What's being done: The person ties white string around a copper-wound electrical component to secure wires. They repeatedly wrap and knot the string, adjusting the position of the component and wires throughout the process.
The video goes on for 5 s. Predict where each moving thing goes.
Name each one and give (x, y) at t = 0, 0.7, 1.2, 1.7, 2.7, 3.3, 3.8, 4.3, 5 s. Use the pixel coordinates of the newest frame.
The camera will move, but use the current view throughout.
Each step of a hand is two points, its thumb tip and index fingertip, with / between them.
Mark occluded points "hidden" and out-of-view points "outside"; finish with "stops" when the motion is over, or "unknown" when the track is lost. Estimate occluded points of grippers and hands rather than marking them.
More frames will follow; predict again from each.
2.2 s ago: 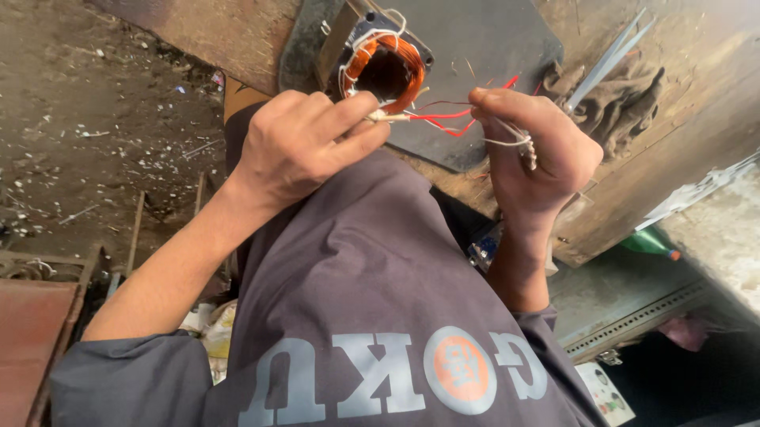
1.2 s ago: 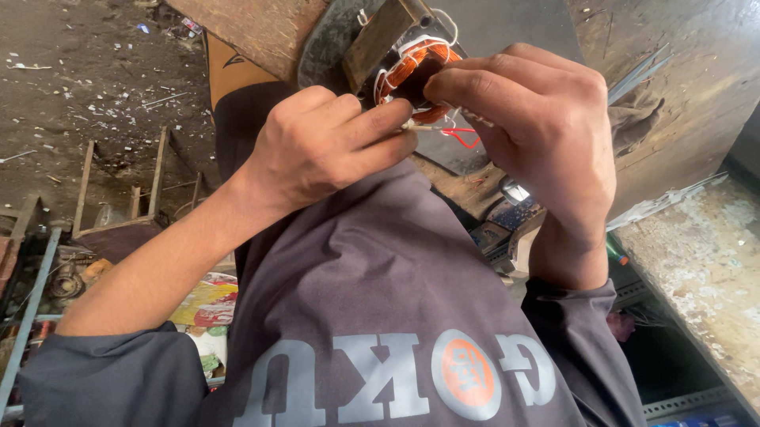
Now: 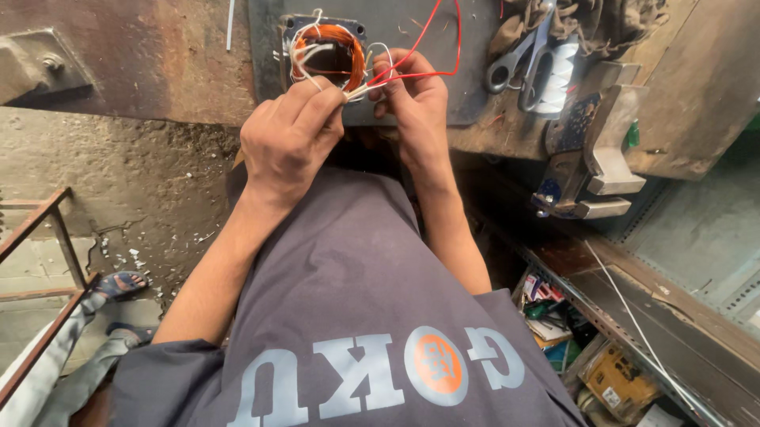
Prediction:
copper-wound motor stator: (325, 56) (321, 77) (318, 73) (301, 77) (305, 71) (309, 69) (317, 77) (331, 79) (323, 66)
white string: (378, 53) (399, 105) (382, 118) (372, 119) (383, 126) (363, 116) (379, 127) (385, 131) (369, 92)
red lead wire: (427, 57) (410, 85) (410, 85) (455, 71) (458, 155) (447, 172) (449, 130) (442, 128) (419, 66)
left hand: (335, 103)/(335, 92) (324, 104)/(326, 98) (318, 110)/(336, 94) (318, 145)/(335, 111) (311, 125)/(359, 116) (320, 125)/(351, 127) (322, 114)/(352, 119) (325, 117)/(343, 106) (309, 104)/(325, 88)
right hand: (378, 56)/(377, 44) (439, 173)/(441, 172) (428, 148)/(427, 136) (388, 128)/(385, 94) (388, 96)/(388, 79) (364, 107)/(359, 92) (367, 81)/(369, 71) (357, 92)/(363, 77) (393, 105)/(376, 93)

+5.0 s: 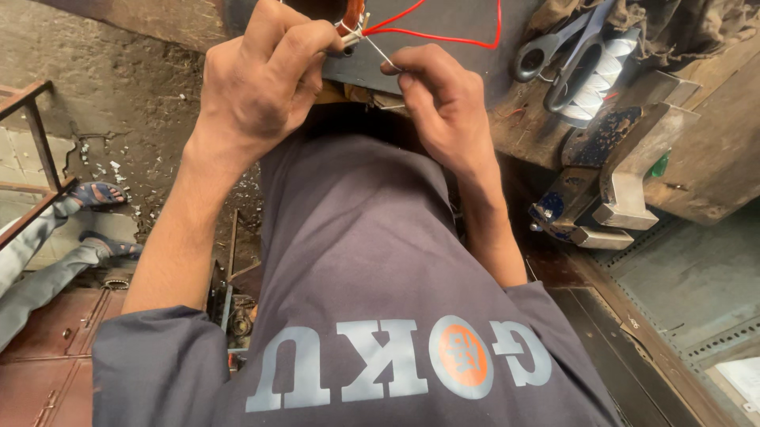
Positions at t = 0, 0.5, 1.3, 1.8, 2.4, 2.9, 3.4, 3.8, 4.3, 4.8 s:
copper-wound motor stator: (327, 9) (348, 19) outside outside outside outside outside outside outside outside
white string: (380, 52) (366, 37) (364, 67) (367, 59) (373, 65) (435, 11) (403, 15) (403, 10) outside outside
red lead wire: (442, 33) (433, 38) (435, 28) (431, 36) (440, 43) (409, 18) (404, 44) (372, 56) (413, 46) (374, 18)
left hand: (305, 53)/(323, 38) (310, 44)/(329, 27) (312, 35)/(315, 24) (324, 36)/(328, 32) (321, 42)/(348, 22) (323, 47)/(367, 14) (311, 47)/(343, 29) (327, 46)/(354, 29) (330, 50)/(365, 42) (314, 41)/(310, 26)
right hand: (405, 74)/(388, 55) (393, 60)/(381, 27) (391, 57)/(403, 42) (383, 67)/(393, 63) (391, 98)/(386, 82) (457, 51)/outside (448, 25)/outside (398, 64)/(389, 50) (437, 7)/outside unknown

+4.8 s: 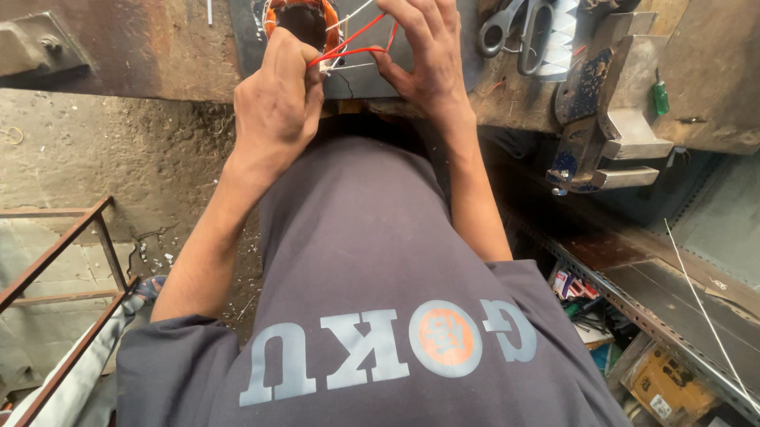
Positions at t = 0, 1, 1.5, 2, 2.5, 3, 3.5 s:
copper-wound motor stator: (300, 20) (303, 24) (310, 36) (318, 37) (321, 37) (323, 41) (348, 54)
white string: (375, 22) (360, 40) (337, 58) (337, 64) (338, 57) (343, 55) (357, 92)
red lead wire: (356, 45) (316, 181) (317, 186) (325, 178) (331, 176) (326, 172) (347, 169)
left hand: (315, 78)/(309, 64) (319, 77)/(311, 73) (295, 91)/(290, 82) (299, 91)/(293, 83) (306, 93)/(294, 81) (300, 89)/(291, 81) (322, 91)/(316, 93)

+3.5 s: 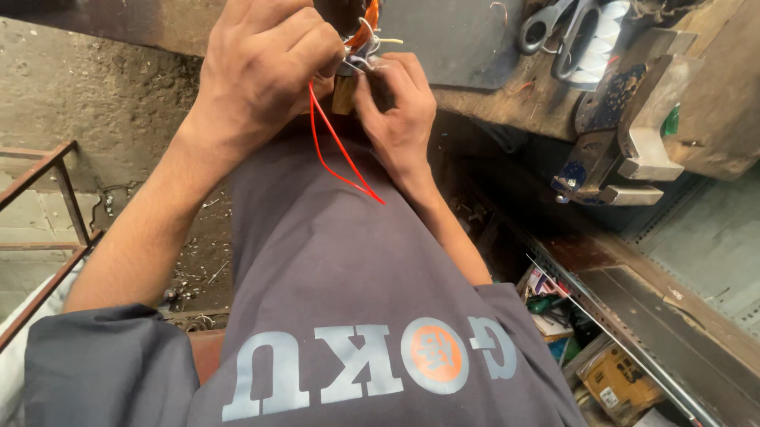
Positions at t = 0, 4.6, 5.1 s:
copper-wound motor stator: (356, 19) (393, 104) (393, 106)
white string: (359, 64) (402, 115) (398, 96)
red lead wire: (340, 154) (384, 160) (385, 162)
left hand: (320, 58)/(313, 61) (363, 133)/(370, 128) unknown
right hand: (360, 77)/(370, 63) (454, 101)/(428, 110) (401, 103)/(402, 97)

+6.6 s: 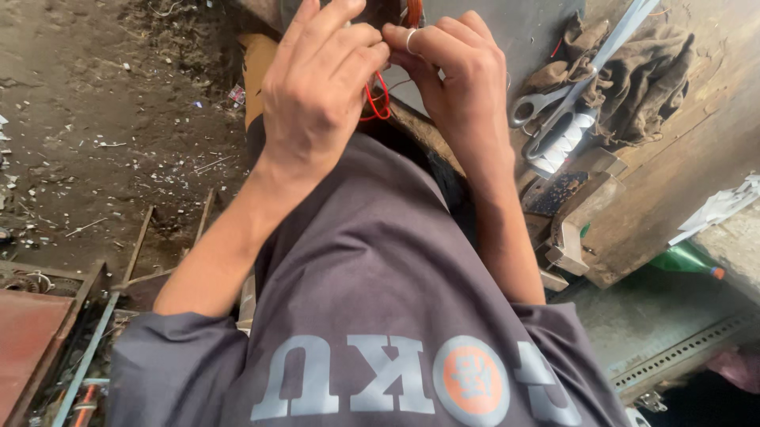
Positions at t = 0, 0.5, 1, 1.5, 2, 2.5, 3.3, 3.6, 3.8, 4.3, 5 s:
copper-wound motor stator: (392, 12) (384, 1) outside outside (379, 24) outside outside outside outside (372, 22) (368, 28)
white string: (411, 40) (402, 23) (400, 37) (399, 51) (461, 138) (485, 123) (428, 70) (371, 27) (378, 7) (356, 52) (380, 50)
red lead wire: (376, 102) (383, 102) (325, 68) (331, 76) (328, 87) (281, 50) (315, 78) (327, 88) (323, 87) (299, 92) (310, 76)
left hand: (368, 63)/(376, 51) (365, 54)/(374, 40) (319, 23)/(342, 22) (337, 27)/(352, 20) (336, 41)/(349, 37) (336, 62)/(347, 55) (339, 64)/(341, 57) (329, 53)/(343, 43) (319, 43)/(335, 37) (318, 30)/(338, 24) (308, 32)/(331, 30)
right hand: (397, 49)/(393, 29) (400, 38)/(404, 30) (389, 29)/(395, 26) (443, 81)/(434, 81) (552, 217)/(563, 217) (456, 79)/(460, 75) (417, 69)/(392, 22) (369, 87)/(390, 73) (362, 67)/(382, 64) (280, 88)/(296, 84) (337, 65)/(347, 56)

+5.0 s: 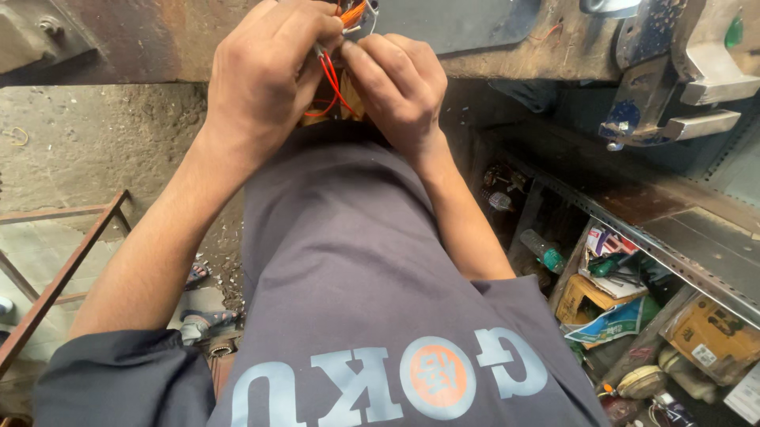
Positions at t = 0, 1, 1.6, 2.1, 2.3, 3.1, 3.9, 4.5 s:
copper-wound motor stator: (349, 12) (354, 19) outside outside outside outside outside outside
white string: (372, 19) (397, 52) (386, 45) (379, 10) (372, 8) outside (384, 9) outside
red lead wire: (331, 88) (344, 82) (342, 79) (336, 80) (336, 74) (355, 79) (333, 80) (319, 69)
left hand: (309, 55)/(322, 40) (340, 37)/(340, 21) (326, 40)/(341, 11) (315, 39)/(326, 19) (312, 37)/(326, 14) (332, 38)/(334, 19) (319, 37)/(335, 14) (315, 24)/(320, 11)
right hand: (348, 61)/(348, 49) (493, 106)/(503, 88) (420, 52)/(414, 83) outside outside (359, 13)/outside (366, 17)/(353, 1) (359, 12)/(349, 5)

